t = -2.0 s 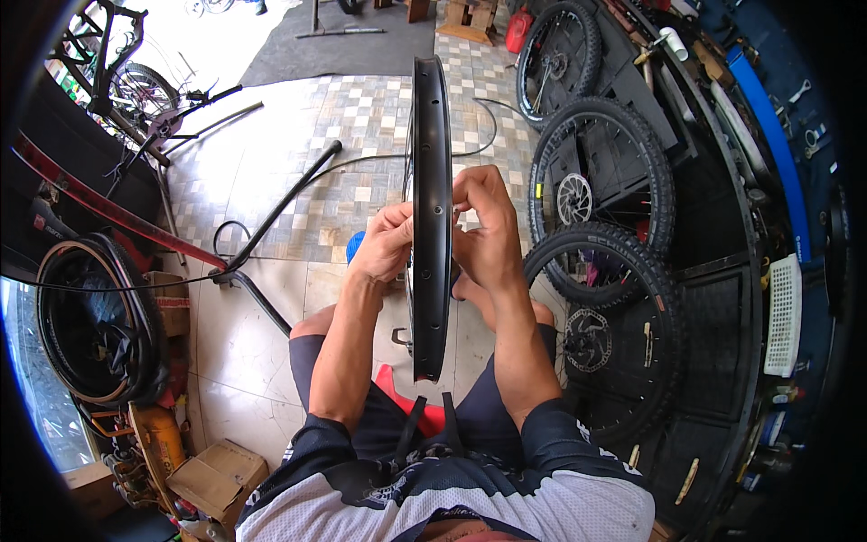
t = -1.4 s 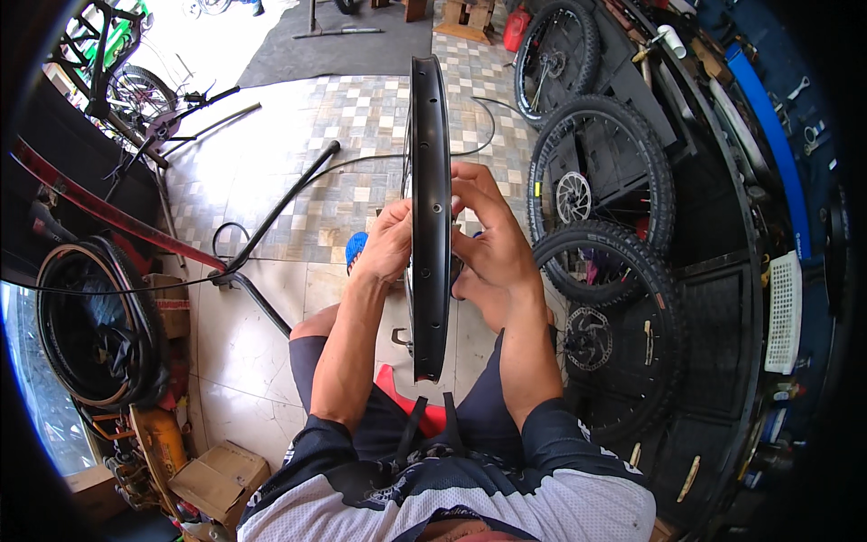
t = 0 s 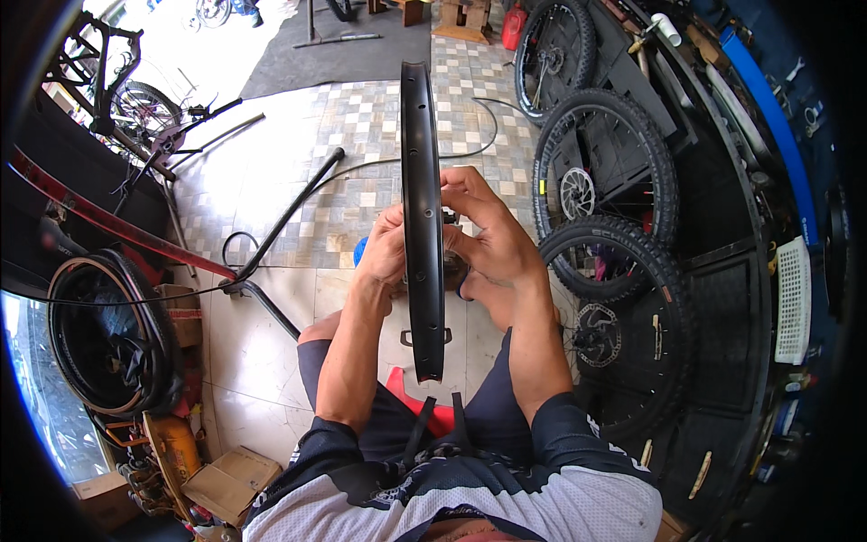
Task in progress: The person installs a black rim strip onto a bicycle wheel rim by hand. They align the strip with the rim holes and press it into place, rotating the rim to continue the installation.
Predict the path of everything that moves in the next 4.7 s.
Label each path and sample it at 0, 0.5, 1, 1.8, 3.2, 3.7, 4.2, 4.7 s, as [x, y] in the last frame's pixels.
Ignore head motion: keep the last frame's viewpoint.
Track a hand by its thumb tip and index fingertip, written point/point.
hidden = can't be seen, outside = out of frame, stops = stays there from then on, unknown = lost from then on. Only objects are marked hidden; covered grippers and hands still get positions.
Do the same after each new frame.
left hand: [422, 212]/[434, 223] [406, 230]/[412, 214] [429, 323]/[426, 286] [416, 273]/[413, 229] [407, 262]/[407, 218] [407, 230]/[422, 218] [419, 317]/[413, 265] [421, 284]/[415, 247]
right hand: [427, 237]/[425, 207] [425, 216]/[432, 194] [445, 215]/[439, 207] [433, 243]/[416, 223] [427, 247]/[421, 212] [427, 220]/[439, 210] [432, 192]/[439, 184] [429, 243]/[431, 230]

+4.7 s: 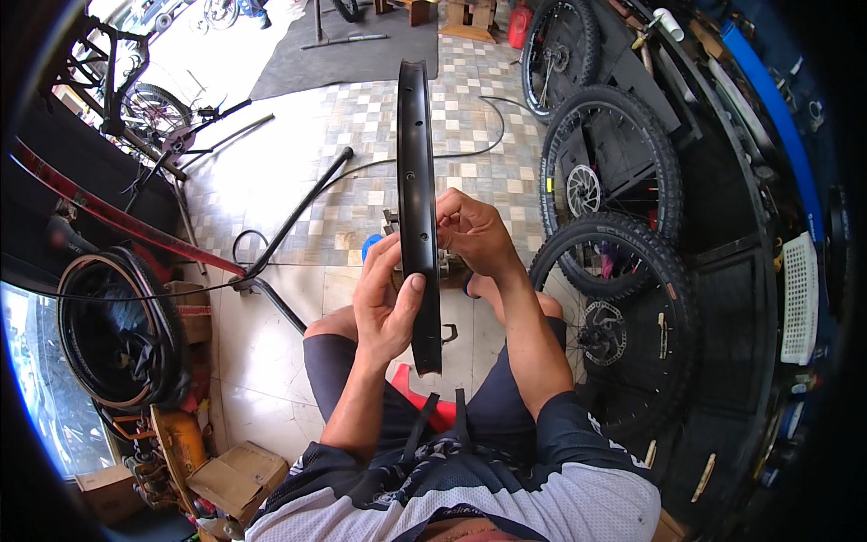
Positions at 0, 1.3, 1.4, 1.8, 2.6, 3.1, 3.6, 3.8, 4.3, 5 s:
left hand: [420, 277]/[415, 241] [414, 200]/[429, 197] [414, 197]/[428, 194] [419, 193]/[438, 195] [402, 188]/[428, 184] [396, 191]/[417, 189] [404, 204]/[424, 189] [408, 211]/[427, 202] [411, 210]/[427, 209] [410, 212]/[430, 210]
right hand: [429, 237]/[431, 224] [427, 189]/[438, 185] [428, 193]/[439, 187] [425, 205]/[426, 178] [433, 194]/[436, 180] [432, 200]/[434, 193] [427, 208]/[433, 193] [435, 212]/[439, 163] [426, 231]/[426, 200] [424, 217]/[432, 198]

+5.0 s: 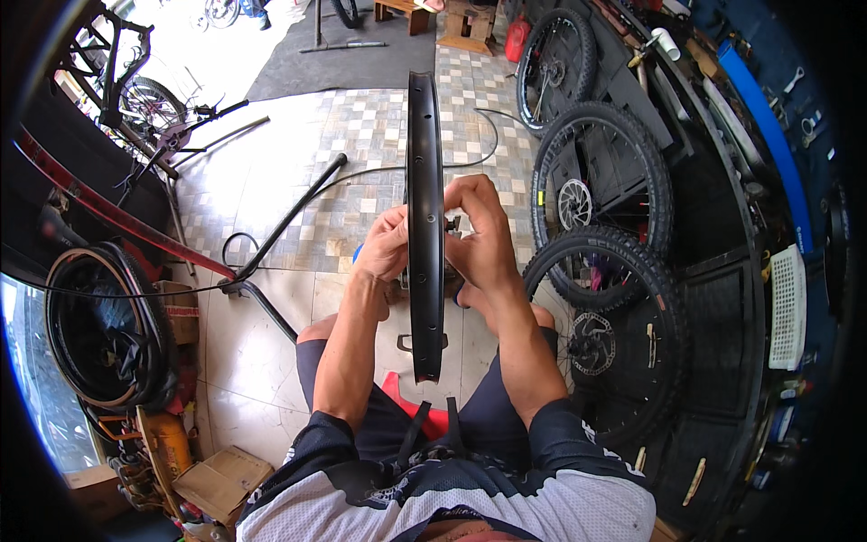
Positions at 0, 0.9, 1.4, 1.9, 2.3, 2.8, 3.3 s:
left hand: [411, 220]/[430, 219] [414, 222]/[434, 218] [414, 216]/[432, 216] [421, 216]/[437, 225] [414, 212]/[434, 217] [431, 205]/[439, 224] [407, 214]/[433, 210]

